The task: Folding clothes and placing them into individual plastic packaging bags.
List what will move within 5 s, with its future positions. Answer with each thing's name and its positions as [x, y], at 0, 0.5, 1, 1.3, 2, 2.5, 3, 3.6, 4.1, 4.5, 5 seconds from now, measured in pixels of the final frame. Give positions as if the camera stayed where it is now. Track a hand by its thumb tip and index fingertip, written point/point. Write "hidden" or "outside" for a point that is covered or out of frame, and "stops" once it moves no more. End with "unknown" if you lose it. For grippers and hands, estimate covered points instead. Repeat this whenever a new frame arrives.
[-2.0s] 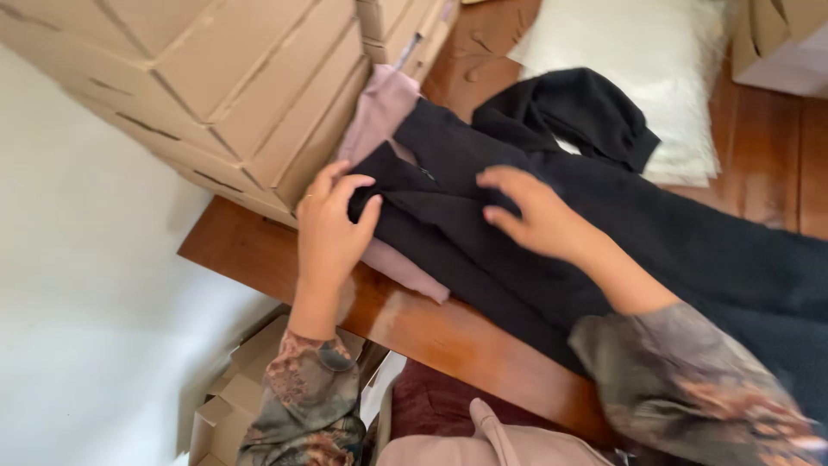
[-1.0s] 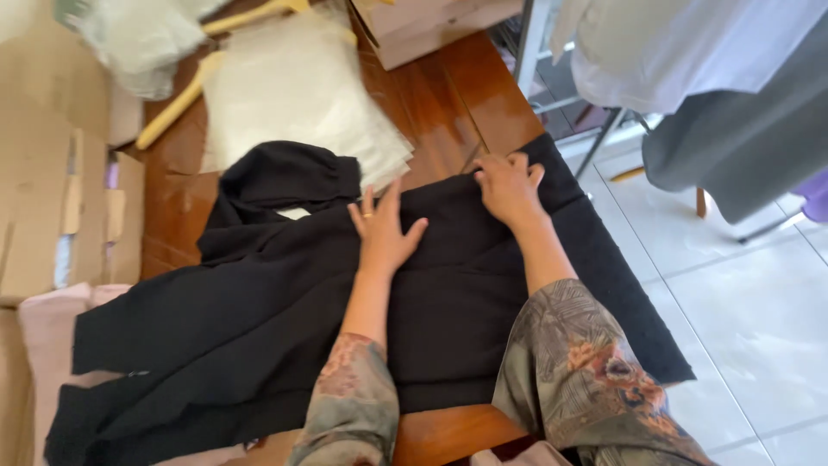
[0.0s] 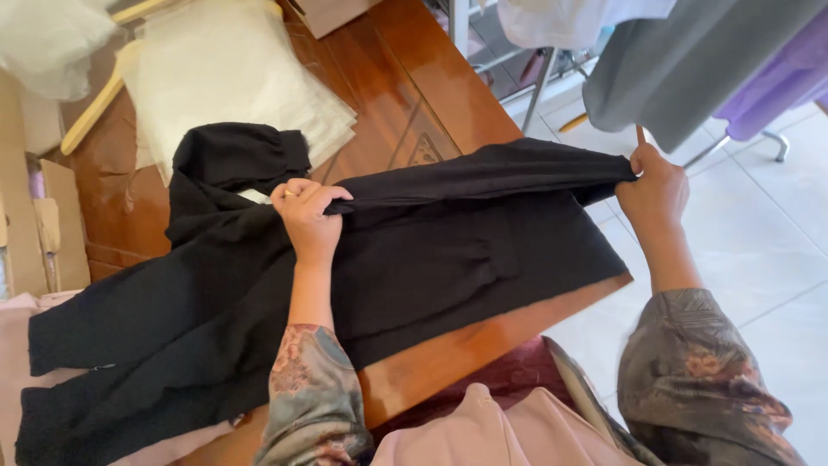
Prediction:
black long-sleeved dress: [362, 265] [367, 280] [373, 285] [371, 283] [345, 299] [338, 295] [385, 286] [397, 284] [359, 316] [380, 298] [398, 277]
left hand: [333, 202]/[344, 197] [343, 258]/[352, 261] [334, 267]/[344, 265] [329, 273]/[338, 272] [331, 290]/[314, 284] [255, 295]/[248, 269] [247, 301]/[252, 280] [189, 309]/[191, 286] outside/[215, 456] [243, 297]/[237, 262] [234, 279]/[242, 275]
right hand: [635, 182]/[637, 172] [635, 229]/[649, 223] [664, 253]/[653, 246] [654, 213]/[643, 207] [512, 261]/[511, 224] [513, 236]/[504, 194] [473, 252]/[464, 207] [447, 270]/[431, 226] [370, 336]/[333, 291] [340, 382]/[319, 388] [382, 304]/[384, 327]

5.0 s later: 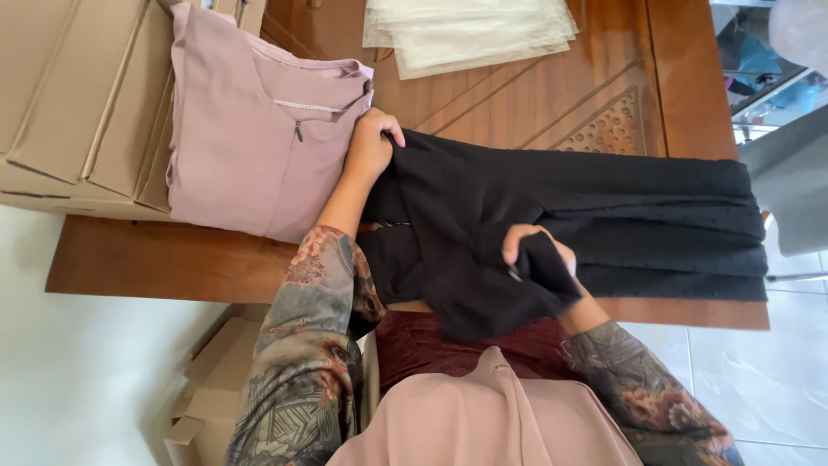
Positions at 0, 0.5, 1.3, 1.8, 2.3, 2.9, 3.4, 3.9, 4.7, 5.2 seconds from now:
black long-sleeved dress: [550, 223] [546, 220] [558, 224] [563, 226] [561, 224] [574, 214] [586, 216] [567, 219] stops
left hand: [384, 138]/[397, 139] [402, 183]/[422, 184] [447, 204]/[458, 165] [445, 206]/[458, 168] [432, 208]/[424, 206] [437, 171]/[433, 164] [449, 155]/[445, 141] [385, 139]/[389, 135] [403, 265]/[393, 260] [405, 231]/[408, 199]
right hand: [532, 237]/[513, 258] [543, 226]/[539, 251] [559, 328]/[514, 307] [647, 223]/[626, 213] [697, 191]/[658, 166] [760, 241]/[775, 225] [758, 263]/outside [619, 229]/[650, 193] [613, 231]/[643, 200] [609, 231]/[638, 201]

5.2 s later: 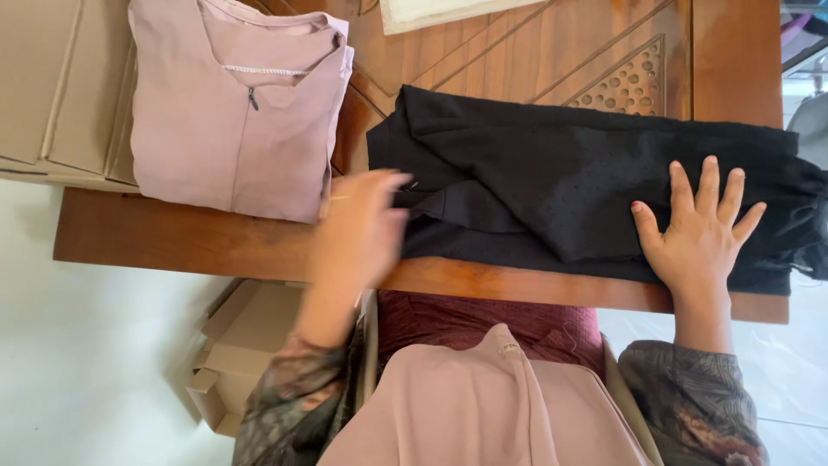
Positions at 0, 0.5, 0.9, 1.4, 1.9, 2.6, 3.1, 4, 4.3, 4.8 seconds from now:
black long-sleeved dress: [582, 192] [574, 199] [601, 183] [588, 188] [595, 193] [578, 186] [601, 189] [681, 198] [682, 205] [731, 211]
left hand: [398, 214]/[400, 178] [661, 195]/[661, 141] [636, 175]/[652, 129] [631, 185]/[648, 139] [630, 183]/[645, 140] [633, 182]/[647, 135] [623, 180]/[641, 134] outside outside [781, 269]/outside
right hand: [636, 207]/[675, 171] [642, 212]/[679, 165] [607, 198]/[657, 154] [817, 255]/outside outside [812, 250]/[749, 227] outside outside outside outside

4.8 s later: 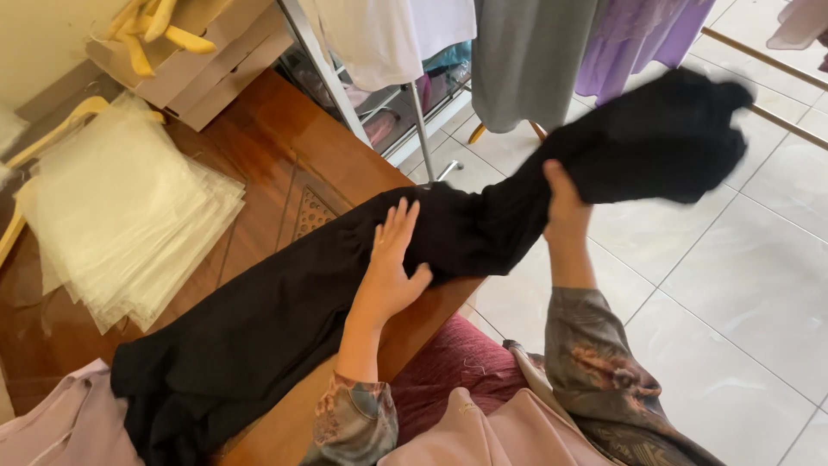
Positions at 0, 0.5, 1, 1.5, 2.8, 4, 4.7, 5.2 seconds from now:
black long-sleeved dress: [375, 259] [310, 280] [310, 294] [295, 314] [241, 339] [281, 316] [286, 315] [300, 299]
left hand: [421, 265]/[417, 207] [271, 227]/[285, 205] [253, 272]/[264, 240] [201, 353]/[215, 305] [99, 437]/[86, 378] [187, 395]/[168, 380] [173, 422]/[171, 392] [174, 337]/[173, 339]
right hand: [557, 161]/[560, 144] [474, 200]/[449, 179] [418, 277]/[390, 248] [213, 378]/[180, 288] [242, 323]/[175, 329] [337, 291]/[281, 283] [356, 309]/[308, 296] [360, 302]/[319, 302]

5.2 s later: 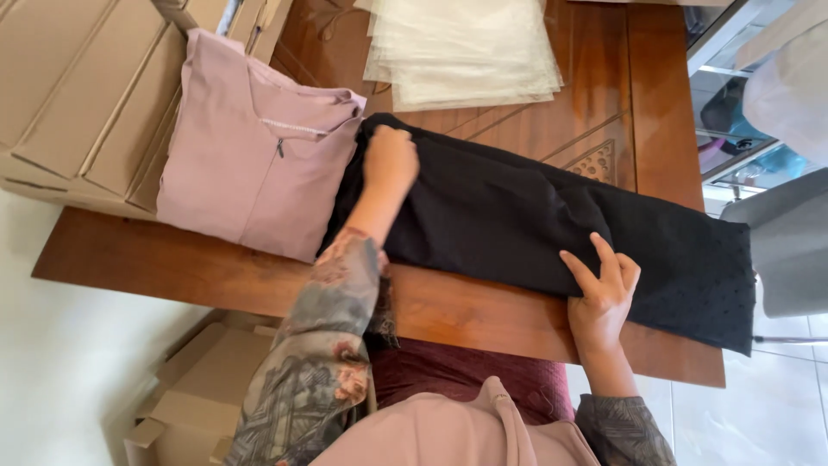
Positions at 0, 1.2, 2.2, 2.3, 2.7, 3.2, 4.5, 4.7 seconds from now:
black long-sleeved dress: [537, 227] [550, 234] [528, 234] [522, 231] [529, 224] [488, 201] [494, 193] [494, 195]
left hand: [412, 143]/[407, 143] [448, 177]/[427, 143] [556, 215]/[547, 182] [555, 210]/[546, 176] [580, 314]/[612, 291] [530, 199]/[512, 155] [482, 152]/[475, 147] [470, 148]/[463, 145]
right hand: [587, 285]/[566, 251] [716, 308]/[761, 265] [717, 267]/[724, 267] [721, 276]/[712, 292] [753, 229]/[799, 231] [549, 217]/[567, 186] [511, 235]/[510, 203] [507, 202]/[517, 165]

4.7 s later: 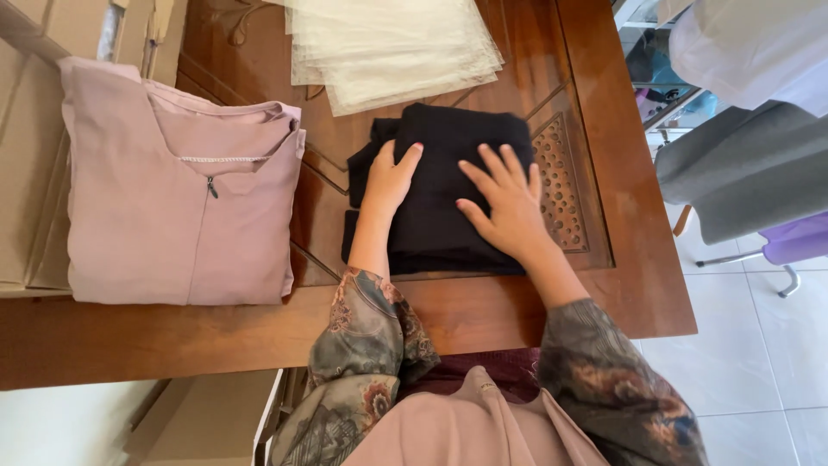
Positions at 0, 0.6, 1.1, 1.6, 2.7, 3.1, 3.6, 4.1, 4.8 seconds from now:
black long-sleeved dress: [449, 192] [442, 195] [518, 116] [469, 176] [481, 182] [476, 191] [477, 195] [436, 204] [178, 153]
left hand: [417, 144]/[409, 141] [427, 145]/[422, 123] [423, 128]/[425, 111] [397, 120]/[403, 129] [446, 152]/[448, 122] [447, 162]/[401, 122] [450, 213]/[433, 141] [378, 220]/[346, 150] [197, 319]/[168, 302]
right hand: [464, 199]/[469, 160] [509, 171]/[496, 176] [539, 119]/[547, 65] [467, 260]/[471, 239] [493, 172]/[510, 127] [496, 173]/[532, 132] [509, 187]/[511, 185] [498, 195]/[470, 179] [237, 164]/[233, 147]

